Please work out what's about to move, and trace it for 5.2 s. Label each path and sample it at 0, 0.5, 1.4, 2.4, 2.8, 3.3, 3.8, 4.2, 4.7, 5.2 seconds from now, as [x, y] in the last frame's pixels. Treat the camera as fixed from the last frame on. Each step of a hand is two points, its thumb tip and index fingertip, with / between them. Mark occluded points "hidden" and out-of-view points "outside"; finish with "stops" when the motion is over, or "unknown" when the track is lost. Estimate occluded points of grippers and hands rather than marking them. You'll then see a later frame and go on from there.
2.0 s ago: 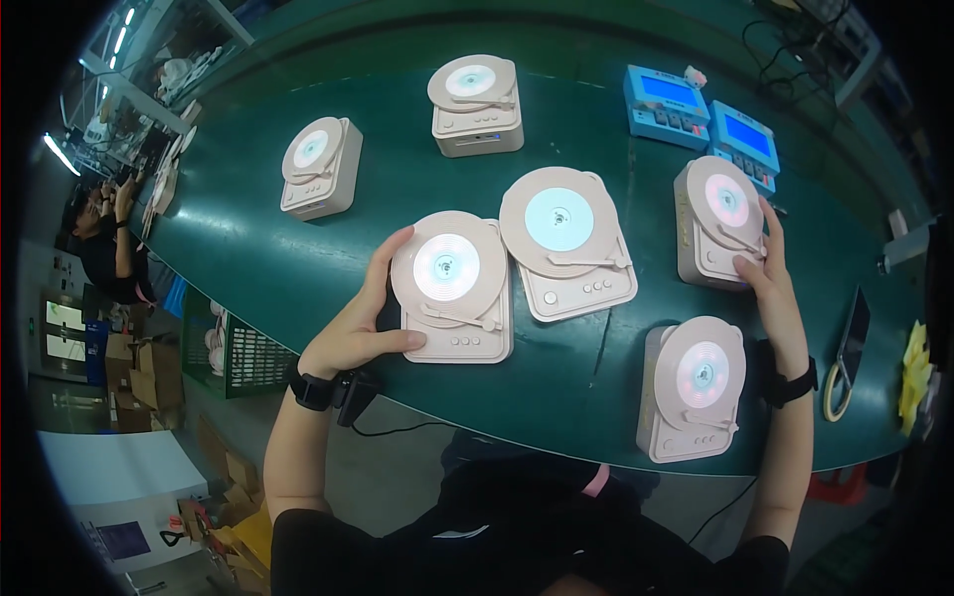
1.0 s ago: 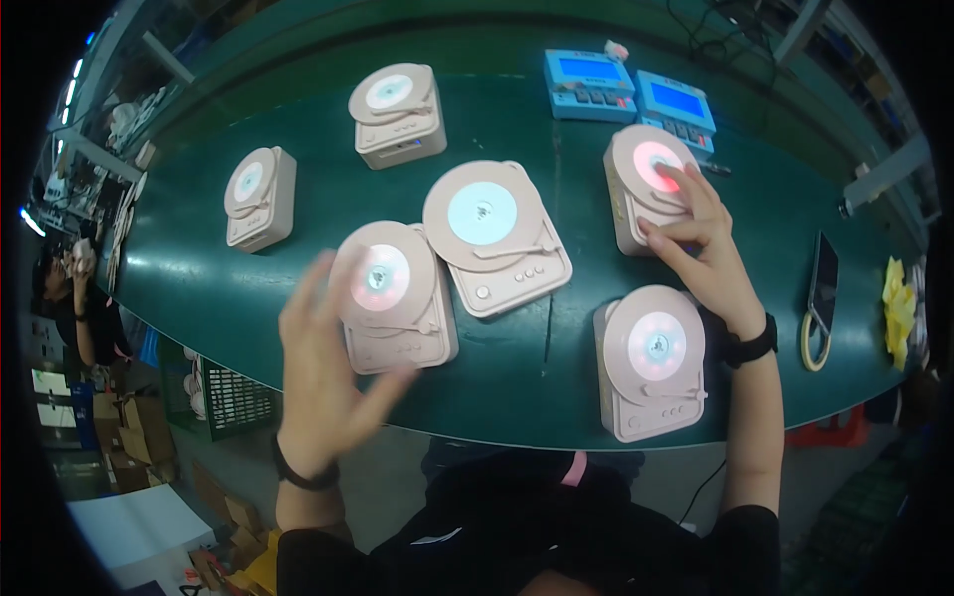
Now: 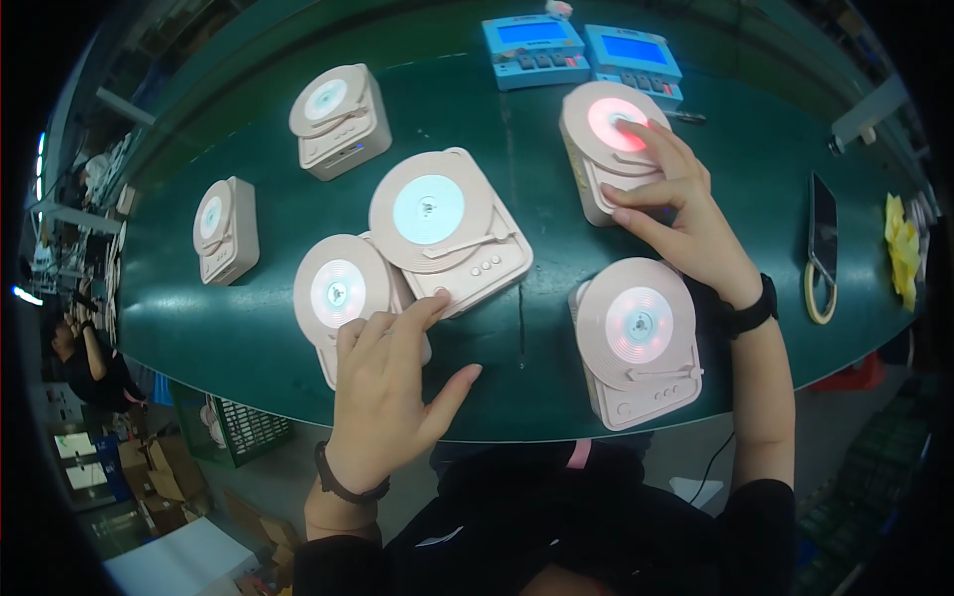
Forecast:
pink turntable-style speaker: [613, 150] [615, 150] [604, 151] [607, 147] [615, 143] [756, 157] [764, 166] [790, 154] [785, 140] [786, 89]
pink turntable-style speaker: [225, 229] [225, 229] [230, 225] [255, 190] stops
left hand: [463, 374]/[442, 302] [462, 369]/[439, 298] [253, 234]/[215, 227] [357, 187]/[349, 134] [359, 177]/[352, 124] [355, 177]/[349, 131] [353, 177]/[348, 131] [352, 177]/[343, 134] [348, 181]/[336, 136] [336, 168]/[322, 147]
right hand: [623, 218]/[607, 195] [624, 224]/[607, 197] [637, 215]/[622, 192] [643, 229]/[622, 188] [649, 227]/[657, 166] [803, 212]/[801, 151] [796, 188]/[801, 136] [805, 170]/[821, 145] [792, 157]/[813, 133] [795, 94]/[807, 78]

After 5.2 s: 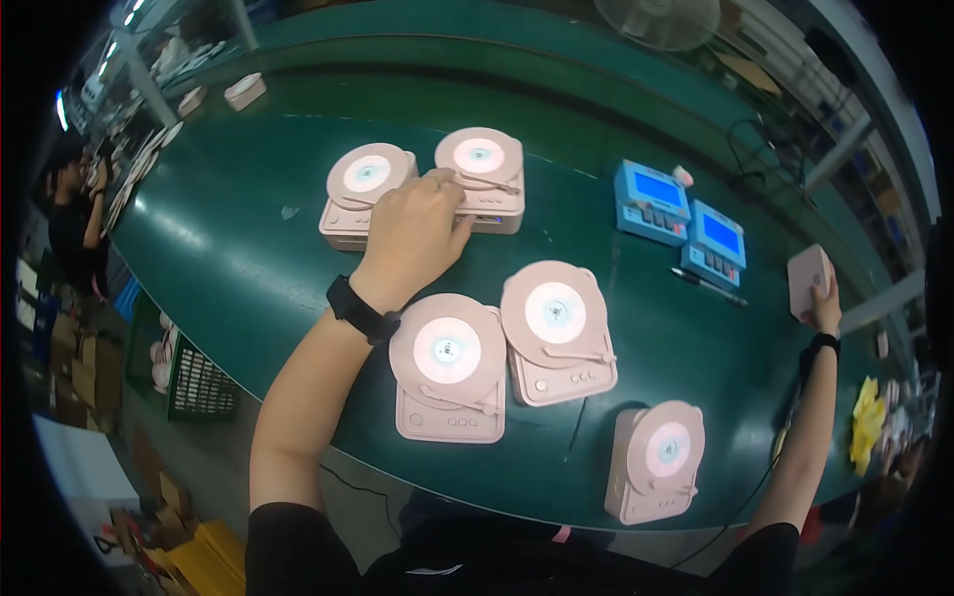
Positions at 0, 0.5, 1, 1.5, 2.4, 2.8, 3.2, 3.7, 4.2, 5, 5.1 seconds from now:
pink turntable-style speaker: [809, 283] [817, 263] [873, 339] stops
pink turntable-style speaker: [481, 177] [481, 177] [481, 177] [484, 171] [486, 173] [669, 182] [845, 303] [816, 305] [815, 245] [823, 260] [823, 260]
pink turntable-style speaker: [365, 194] [365, 194] [365, 194] [365, 194] [398, 190] [503, 210] [530, 218] stops
left hand: [460, 222]/[456, 196] [457, 212]/[445, 205] [453, 203]/[448, 201] [455, 214]/[452, 210] [413, 173]/[372, 157] [475, 211]/[449, 151] [485, 436]/[521, 308] [537, 414]/[588, 310] [490, 268]/[490, 218] [451, 235]/[460, 230] [464, 244]/[470, 237]
right hand: [815, 286]/[829, 273] [795, 271]/[811, 258] [766, 188]/[770, 159] [474, 242]/[455, 199] [491, 211]/[492, 206] [689, 249]/[684, 227] [835, 355]/[839, 338] [804, 335]/[813, 323] [822, 248]/[827, 242] [825, 273]/[835, 244] [787, 371]/[810, 301]

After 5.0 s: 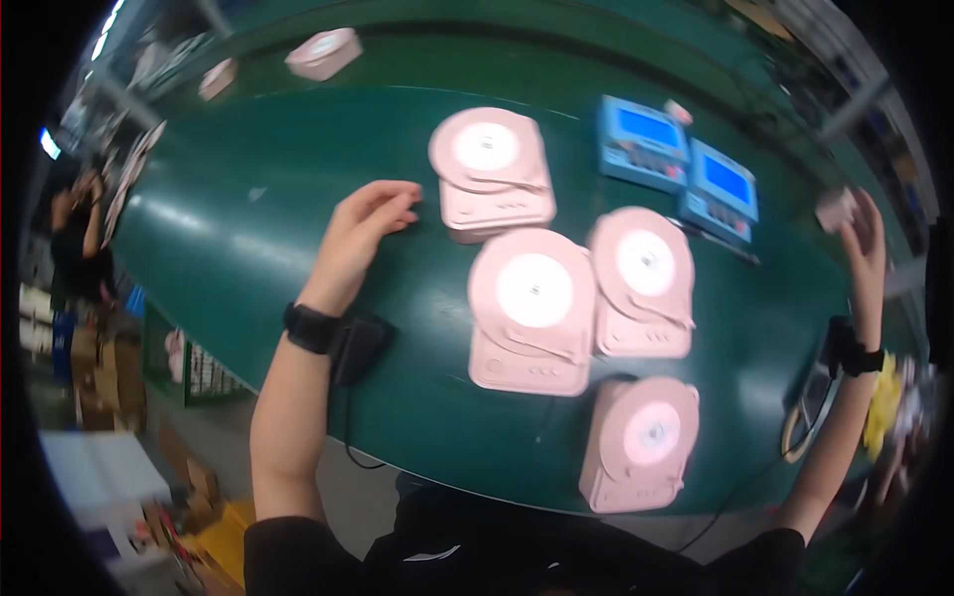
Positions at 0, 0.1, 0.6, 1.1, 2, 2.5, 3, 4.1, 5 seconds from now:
pink turntable-style speaker: [642, 282] [642, 282] [642, 282] [642, 282] [645, 284] [647, 283] [650, 289] [623, 283] [647, 290]
pink turntable-style speaker: [639, 443] [639, 443] [684, 414] [764, 335] stops
pink turntable-style speaker: [324, 54] [324, 54] [324, 54] [324, 54] [324, 54] [324, 54] [324, 54] [515, 55] [387, 206]
left hand: [407, 196]/[420, 189] [419, 204]/[431, 196] [457, 256]/[461, 228] [470, 279]/[473, 242] [461, 289]/[464, 244] [460, 283]/[462, 239] [470, 288]/[473, 247] [476, 70]/[530, 28] [353, 253]/[360, 170]
right hand: [848, 234]/[858, 202] [803, 350]/[832, 267] [659, 476]/[649, 423] [676, 385]/[696, 323] [654, 324]/[683, 243] [646, 327]/[674, 244] [640, 353]/[652, 296] [608, 377]/[616, 350] [611, 353]/[618, 325]

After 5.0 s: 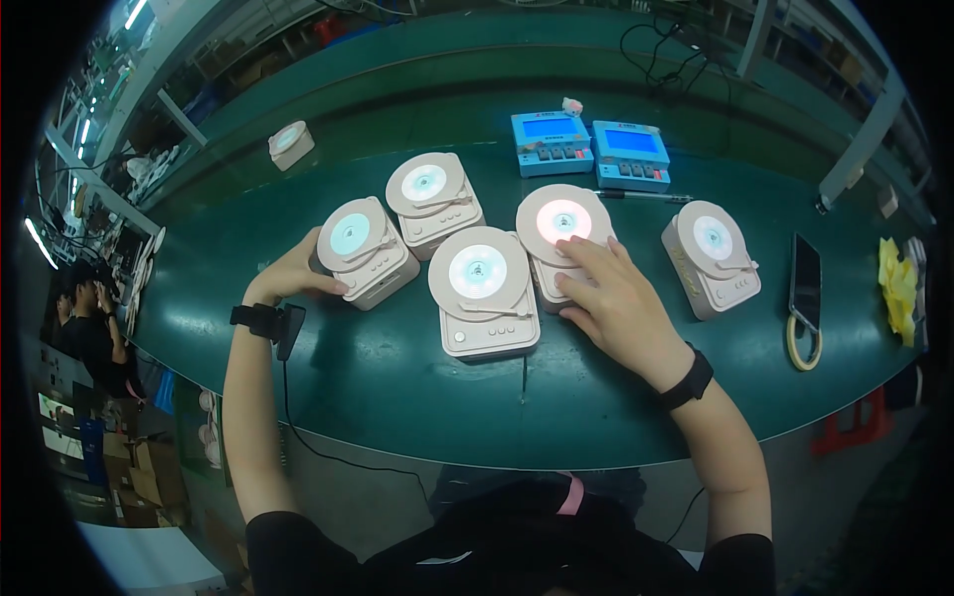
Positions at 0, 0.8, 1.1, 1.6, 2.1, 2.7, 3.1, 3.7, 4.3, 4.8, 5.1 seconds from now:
pink turntable-style speaker: [565, 243] [554, 240] [601, 229] [769, 153] [772, 173] [793, 155] stops
pink turntable-style speaker: [365, 250] [371, 251] [366, 252] [362, 254] [359, 256] [373, 254] [397, 254] stops
left hand: [347, 291]/[341, 231] [357, 288]/[342, 233] [354, 291]/[346, 228] [346, 296]/[340, 234] [341, 298]/[334, 238] [351, 290]/[342, 232] [335, 242]/[337, 236] [342, 236]/[347, 235] [331, 238]/[343, 234] [350, 233]/[355, 235] [351, 234]/[357, 237]
right hand: [570, 314]/[565, 287] [576, 312]/[568, 287] [615, 308]/[616, 274] [767, 187]/[784, 152] [782, 196]/[793, 171] [723, 99]/[709, 66] [491, 235]/[474, 211] [503, 254]/[488, 221] [499, 266]/[483, 225] [515, 266]/[500, 223] [510, 267]/[498, 222]

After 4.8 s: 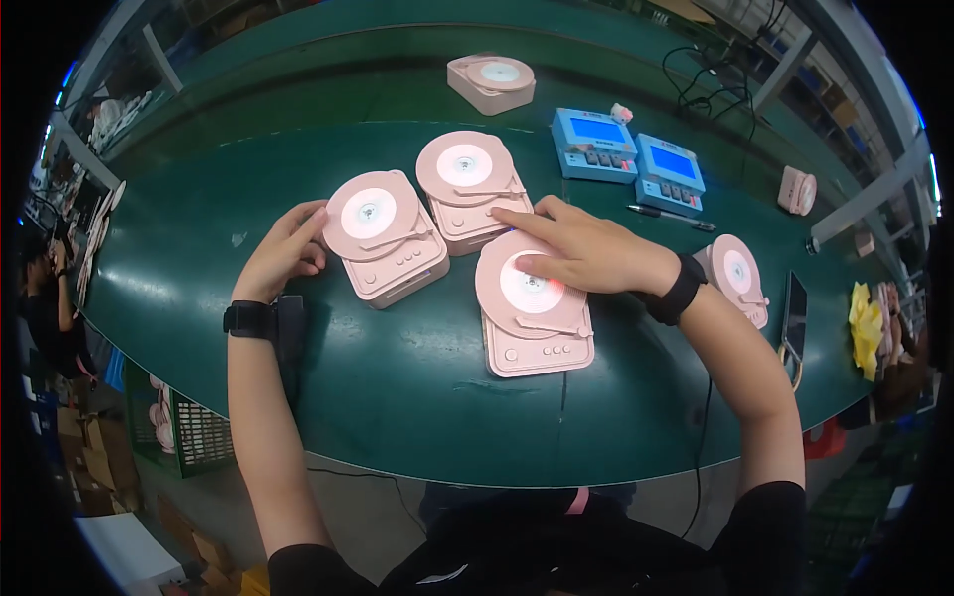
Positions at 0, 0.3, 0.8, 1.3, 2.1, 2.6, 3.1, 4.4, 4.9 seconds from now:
pink turntable-style speaker: [471, 189] [471, 189] [471, 189] [466, 181] [473, 183] [553, 154] [811, 242] [828, 199] [828, 199]
pink turntable-style speaker: [733, 280] [733, 280] [733, 280] [733, 280] [733, 280] [733, 280] [733, 280] [733, 280] [699, 274]
pink turntable-style speaker: [490, 83] [490, 83] [490, 83] [490, 83] [565, 54] [282, 246] [379, 217] [390, 215] [393, 217]
left hand: [324, 205]/[328, 208] [326, 206]/[330, 209] [327, 205]/[332, 208] [398, 87]/[406, 34] [495, 72]/[551, 12] [305, 224]/[246, 218] [373, 185]/[349, 187] [344, 268]/[348, 194] [349, 258]/[358, 186]
right hand: [518, 266]/[502, 214] [512, 266]/[501, 212] [483, 261]/[468, 219] [463, 241]/[463, 234] [456, 226]/[455, 220] [552, 231]/[540, 216] [791, 308]/[794, 295] [770, 193]/[780, 179] [699, 286]/[715, 245]

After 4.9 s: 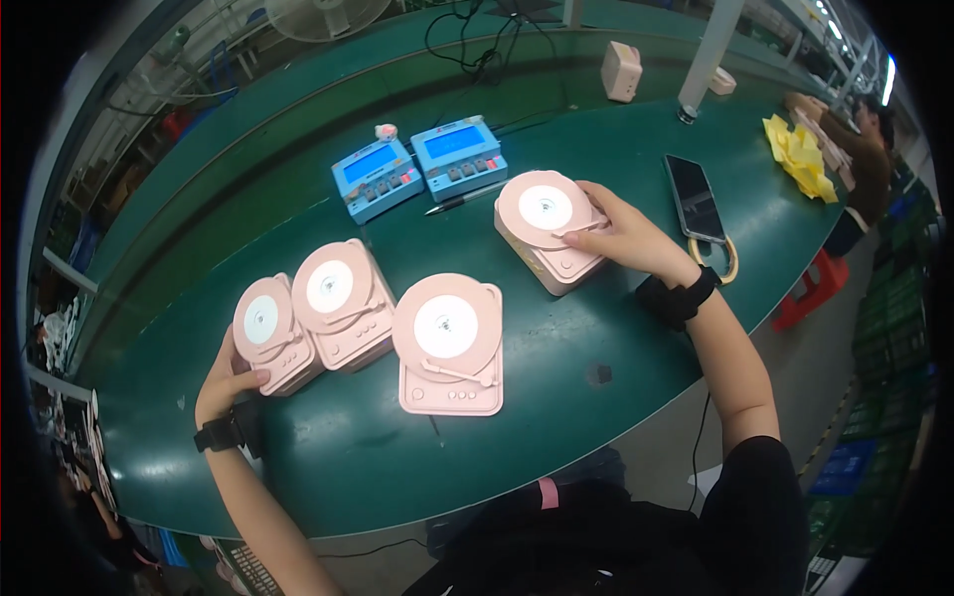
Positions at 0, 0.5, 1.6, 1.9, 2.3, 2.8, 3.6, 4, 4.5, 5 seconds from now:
pink turntable-style speaker: [553, 229] [534, 235] stops
right hand: [566, 237]/[573, 185] [579, 233]/[555, 191] [576, 252]/[557, 179] [571, 249]/[553, 179] [570, 252]/[554, 182] [568, 250]/[550, 184] [571, 258]/[550, 191] [577, 244]/[553, 186] stops

